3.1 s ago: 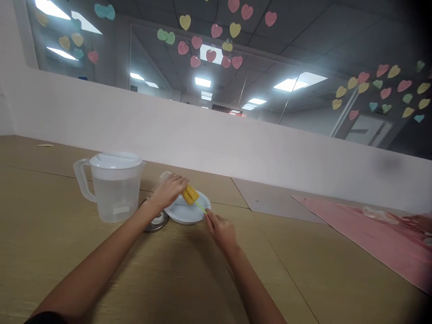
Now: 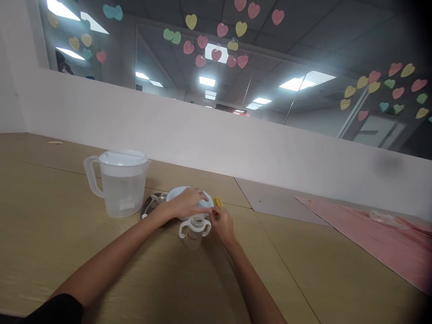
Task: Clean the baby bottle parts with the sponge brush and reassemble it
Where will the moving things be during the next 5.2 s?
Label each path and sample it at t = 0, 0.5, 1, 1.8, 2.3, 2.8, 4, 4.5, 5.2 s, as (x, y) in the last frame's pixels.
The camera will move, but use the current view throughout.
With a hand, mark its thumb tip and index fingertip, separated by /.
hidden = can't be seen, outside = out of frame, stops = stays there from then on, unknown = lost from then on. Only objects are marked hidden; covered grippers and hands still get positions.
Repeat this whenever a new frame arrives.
clear weighted bottle straw: (148, 206) (148, 206) (161, 202) (187, 195) (188, 195) (186, 196) (184, 193) (189, 197) (189, 197)
right hand: (212, 211)/(207, 210) (213, 208)/(208, 207) (217, 213)/(210, 203) (199, 242)/(195, 240) (197, 242)/(194, 238) (199, 242)/(195, 238) (199, 244)/(194, 240) (196, 247)/(193, 245) (198, 248)/(193, 246)

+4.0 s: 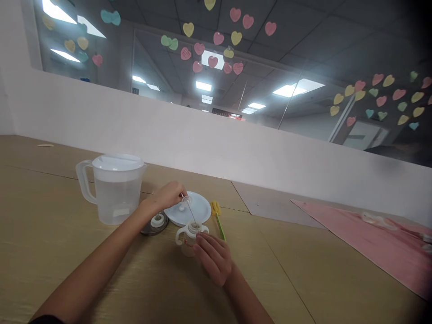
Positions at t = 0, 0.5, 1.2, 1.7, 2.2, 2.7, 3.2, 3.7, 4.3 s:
thin wire straw brush: (193, 216) (194, 217) (194, 218) (197, 219) (196, 218) (196, 219) (199, 220) (201, 220) hidden
clear weighted bottle straw: (182, 200) (186, 204) (186, 204) (186, 204) (187, 204) (186, 205) (189, 209) (194, 212) (204, 218)
left hand: (184, 197)/(183, 205) (184, 201)/(187, 207) (186, 201)/(186, 208) (184, 201)/(184, 208) (182, 202)/(186, 208) (182, 202)/(186, 209) (184, 204)/(187, 211) (187, 205)/(187, 212) (198, 212)/(200, 217)
right hand: (197, 251)/(192, 248) (194, 256)/(191, 254) (196, 256)/(191, 254) (199, 252)/(195, 250) (198, 255)/(194, 252) (197, 255)/(193, 253) (203, 250)/(195, 242) (206, 243)/(199, 232) (202, 229)/(197, 218)

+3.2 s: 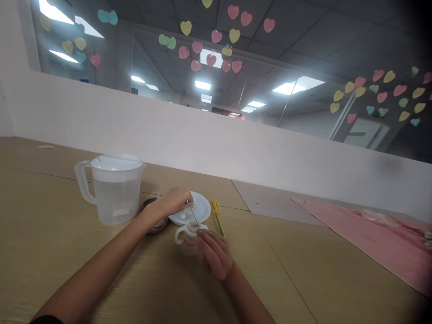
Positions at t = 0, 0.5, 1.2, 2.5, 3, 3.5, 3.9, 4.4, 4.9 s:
thin wire straw brush: (196, 219) (198, 218) hidden (204, 211) (188, 210) (188, 210) (188, 210) (188, 210) hidden
clear weighted bottle straw: (187, 208) (191, 211) (200, 217) (184, 209) (191, 190) (204, 206) (197, 228) (193, 234) (191, 246)
white collar ring with nipple: (159, 224) (159, 224) (159, 224) (159, 224) (159, 224) (159, 224) (159, 224) (153, 216) (202, 235)
left hand: (184, 204)/(186, 210) (186, 205)/(186, 212) (197, 211)/(199, 216) (178, 205)/(184, 209) (191, 187)/(194, 189) (203, 206)/(200, 213) (171, 208)/(173, 207) (155, 213)/(155, 210) (200, 227)/(198, 229)
right hand: (202, 248)/(194, 241) (205, 242)/(198, 231) (202, 228)/(196, 217) (214, 219)/(209, 221) (216, 212)/(213, 208) (201, 223)/(200, 215) (197, 226)/(197, 219) (201, 228)/(200, 215) (196, 240)/(209, 219)

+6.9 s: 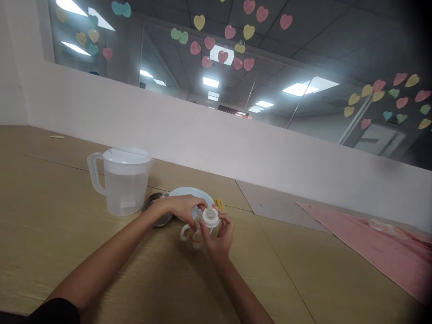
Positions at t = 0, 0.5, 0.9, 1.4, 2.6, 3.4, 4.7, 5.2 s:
right hand: (204, 222)/(218, 215) (202, 215)/(211, 209) (203, 222)/(208, 215) unknown

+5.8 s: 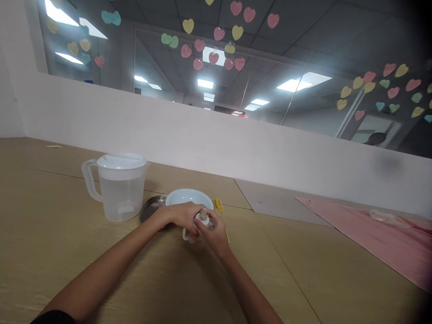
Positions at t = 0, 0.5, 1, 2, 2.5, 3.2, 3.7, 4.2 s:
clear bottle cap: (162, 200) (162, 200) (162, 200) (184, 207) (200, 212) (200, 213) stops
right hand: (197, 219)/(199, 212) (203, 219)/(199, 215) (197, 222)/(201, 216) (190, 226)/(199, 213) (192, 223)/(202, 210) (191, 223)/(197, 213) (189, 224)/(196, 214) (189, 226)/(195, 220)

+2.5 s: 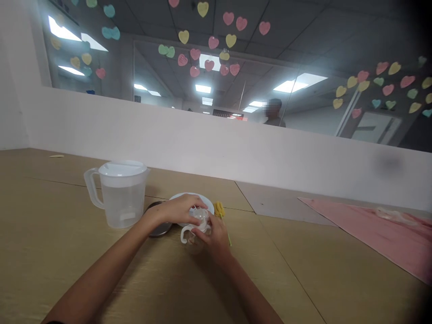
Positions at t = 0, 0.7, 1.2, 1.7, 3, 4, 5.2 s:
left hand: (203, 221)/(210, 209) (201, 224)/(206, 211) (199, 224)/(205, 212) (200, 228)/(205, 217) (187, 211)/(190, 209) (197, 241)/(212, 203) (196, 245)/(213, 204)
right hand: (193, 227)/(202, 213) (192, 227)/(198, 217) (190, 228)/(197, 218) (190, 230)/(195, 224) (193, 228)/(200, 217) (198, 225)/(201, 219) (201, 223)/(203, 215)

